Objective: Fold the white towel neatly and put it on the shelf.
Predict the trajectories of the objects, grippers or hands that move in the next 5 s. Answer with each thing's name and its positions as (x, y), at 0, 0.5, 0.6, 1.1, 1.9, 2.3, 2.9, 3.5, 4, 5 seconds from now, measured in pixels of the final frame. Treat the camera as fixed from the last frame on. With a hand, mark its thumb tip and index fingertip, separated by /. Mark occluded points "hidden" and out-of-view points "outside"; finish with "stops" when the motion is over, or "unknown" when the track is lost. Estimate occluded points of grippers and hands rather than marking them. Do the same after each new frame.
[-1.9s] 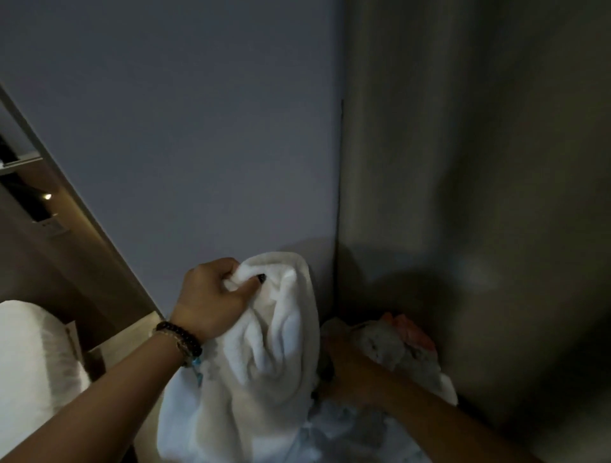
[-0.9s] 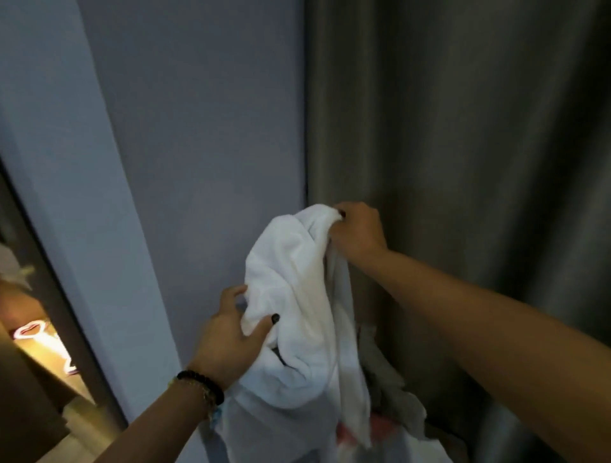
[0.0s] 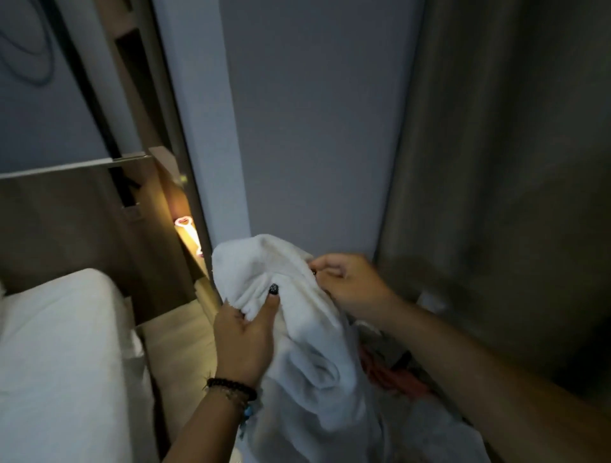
white towel: (301, 353) (199, 356) (185, 347) (141, 284) (126, 214) (134, 201) (146, 183) (143, 202) (94, 232) (104, 265)
left hand: (272, 293)/(271, 275) (189, 286)/(189, 271) (171, 280)/(175, 264) (87, 232)/(71, 235) (107, 176)/(113, 183) (133, 173)/(131, 172) (159, 164)/(155, 162) (152, 187)/(155, 188) (104, 197)/(106, 197) (112, 236)/(113, 232)
right hand: (317, 275)/(304, 278) (210, 305)/(213, 279) (206, 298)/(198, 281) (155, 232)/(162, 229) (129, 179)/(138, 179) (142, 173)/(144, 174) (155, 159)/(167, 163) (144, 181)/(162, 184) (91, 190)/(97, 179) (125, 229)/(126, 231)

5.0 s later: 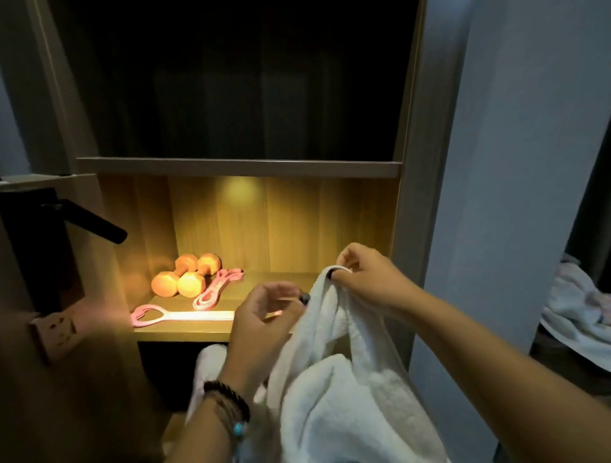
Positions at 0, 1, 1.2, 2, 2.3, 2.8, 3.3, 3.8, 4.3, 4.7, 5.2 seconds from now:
white towel: (339, 387) (333, 407) (323, 418) (317, 409) (320, 435) (324, 452) (331, 430) (330, 438) (341, 410) (334, 407) (345, 423)
left hand: (303, 301)/(299, 290) (256, 361)/(271, 348) (258, 336)/(272, 317) (214, 373)/(216, 373) (232, 356)/(229, 355) (306, 413)/(303, 381) (236, 374)/(233, 379) (318, 380)/(324, 329) (295, 333)/(301, 341) (268, 324)/(255, 306) (315, 318)/(310, 331)
right hand: (326, 267)/(332, 270) (346, 318)/(341, 299) (276, 359)/(267, 351) (324, 310)/(320, 305) (284, 361)/(276, 373) (304, 385)/(315, 387) (389, 350)/(382, 348) (327, 364)/(321, 359) (375, 369)/(355, 336) (378, 312)/(366, 316) (344, 336)/(342, 334)

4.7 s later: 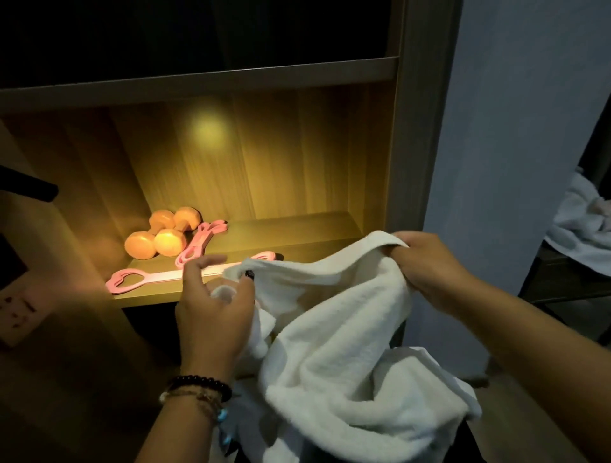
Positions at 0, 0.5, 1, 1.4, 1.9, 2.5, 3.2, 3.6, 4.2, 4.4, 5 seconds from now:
white towel: (339, 353) (352, 368) (341, 364) (352, 357) (363, 383) (346, 383) (325, 385) (332, 380) (324, 379) (313, 362) (307, 384)
left hand: (251, 274)/(232, 256) (307, 261)/(302, 275) (251, 261)/(250, 273) (293, 285)/(281, 255) (303, 305)/(307, 313) (296, 338)/(292, 346) (296, 370)/(304, 368) (304, 385)/(301, 382) (260, 342)/(270, 343) (247, 331)/(247, 311) (263, 326)/(279, 322)
right hand: (380, 245)/(366, 251) (343, 276)/(340, 274) (396, 278)/(386, 272) (405, 247)/(404, 264) (379, 306)/(379, 300) (450, 307)/(466, 326) (370, 357)/(332, 327) (406, 372)/(408, 375) (370, 320)/(333, 315) (342, 325)/(300, 307) (302, 336)/(325, 343)

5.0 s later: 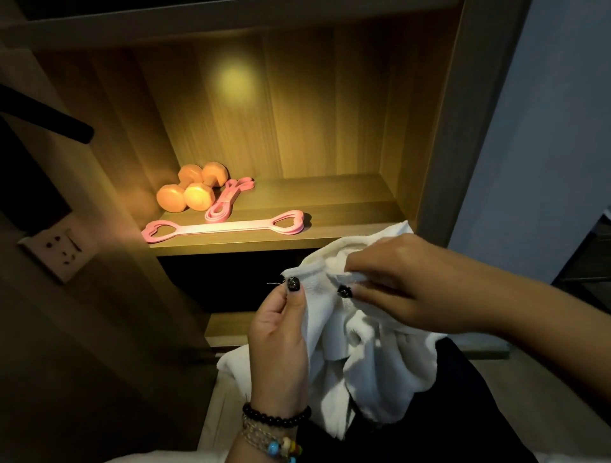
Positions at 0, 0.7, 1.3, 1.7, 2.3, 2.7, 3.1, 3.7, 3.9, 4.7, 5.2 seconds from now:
white towel: (344, 334) (349, 309) (337, 246) (348, 83) (299, 94) (300, 83) (289, 82) (251, 124) (244, 143) (160, 143) (155, 135)
left hand: (300, 276)/(315, 274) (315, 225)/(330, 226) (316, 121)/(330, 132) outside outside outside outside outside outside outside outside
right hand: (342, 287)/(366, 295) (317, 223)/(339, 219) (345, 154)/(340, 167) outside (400, 156)/(404, 146) outside outside (214, 50)/(249, 47) (224, 96)/(254, 93) (122, 42)/(135, 48) (136, 37)/(143, 56)

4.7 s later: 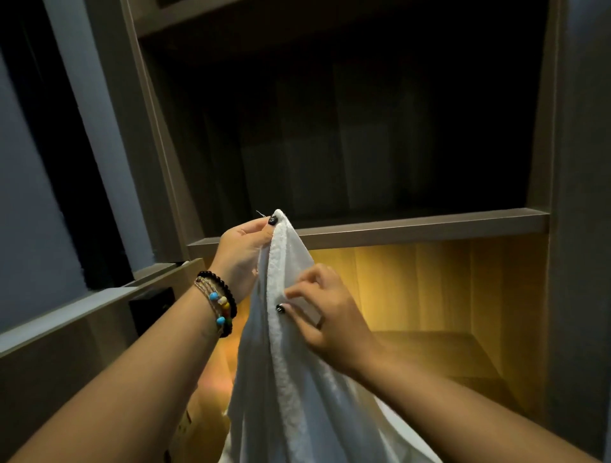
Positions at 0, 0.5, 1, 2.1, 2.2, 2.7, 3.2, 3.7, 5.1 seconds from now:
white towel: (296, 377) (293, 370) (330, 348) (397, 396) (370, 397) (354, 385) (398, 409) outside outside
left hand: (281, 226)/(289, 225) (271, 224)/(277, 208) (236, 233)/(237, 225) (296, 256)/(314, 257) (296, 251)/(311, 250) (240, 253)/(258, 251) (259, 274)/(269, 270) (229, 322)/(235, 319) (413, 417)/(410, 423)
right hand: (283, 304)/(287, 300) (292, 298)/(292, 305) (343, 255)/(346, 267) (398, 332)/(425, 331) (388, 377)/(413, 372) (418, 322)/(440, 348) (468, 364)/(483, 364) (517, 457)/outside outside

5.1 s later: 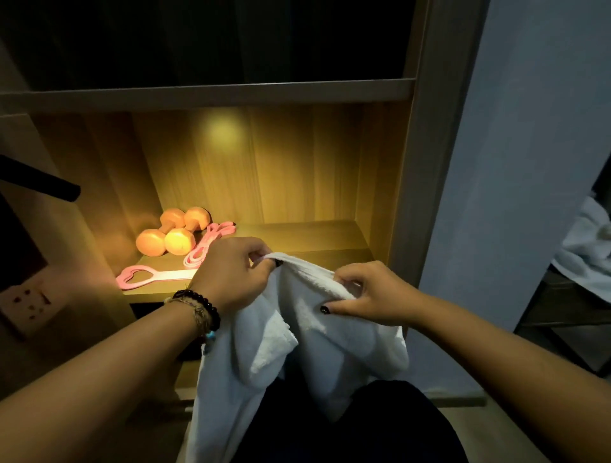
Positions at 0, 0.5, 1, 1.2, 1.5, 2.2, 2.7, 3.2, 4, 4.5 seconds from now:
white towel: (291, 339) (280, 299) (297, 301) (308, 298) (330, 289) (330, 337) (348, 369) (335, 370) (328, 379) (330, 359)
left hand: (275, 255)/(272, 261) (225, 192)/(224, 202) (219, 201)/(219, 210) (232, 208)/(233, 214) (266, 214)/(266, 220) (311, 246)/(303, 254) (328, 354)/(333, 345) (320, 356)/(320, 346) (336, 381)/(333, 341) (319, 323)/(313, 303)
right hand: (322, 306)/(346, 301) (341, 284)/(366, 282) (388, 244)/(416, 257) (414, 197)/(428, 212) (439, 179)/(442, 169) (372, 307)/(369, 302) (373, 368)/(373, 364) (322, 382)/(325, 386) (334, 351)/(331, 358) (340, 330)/(336, 317)

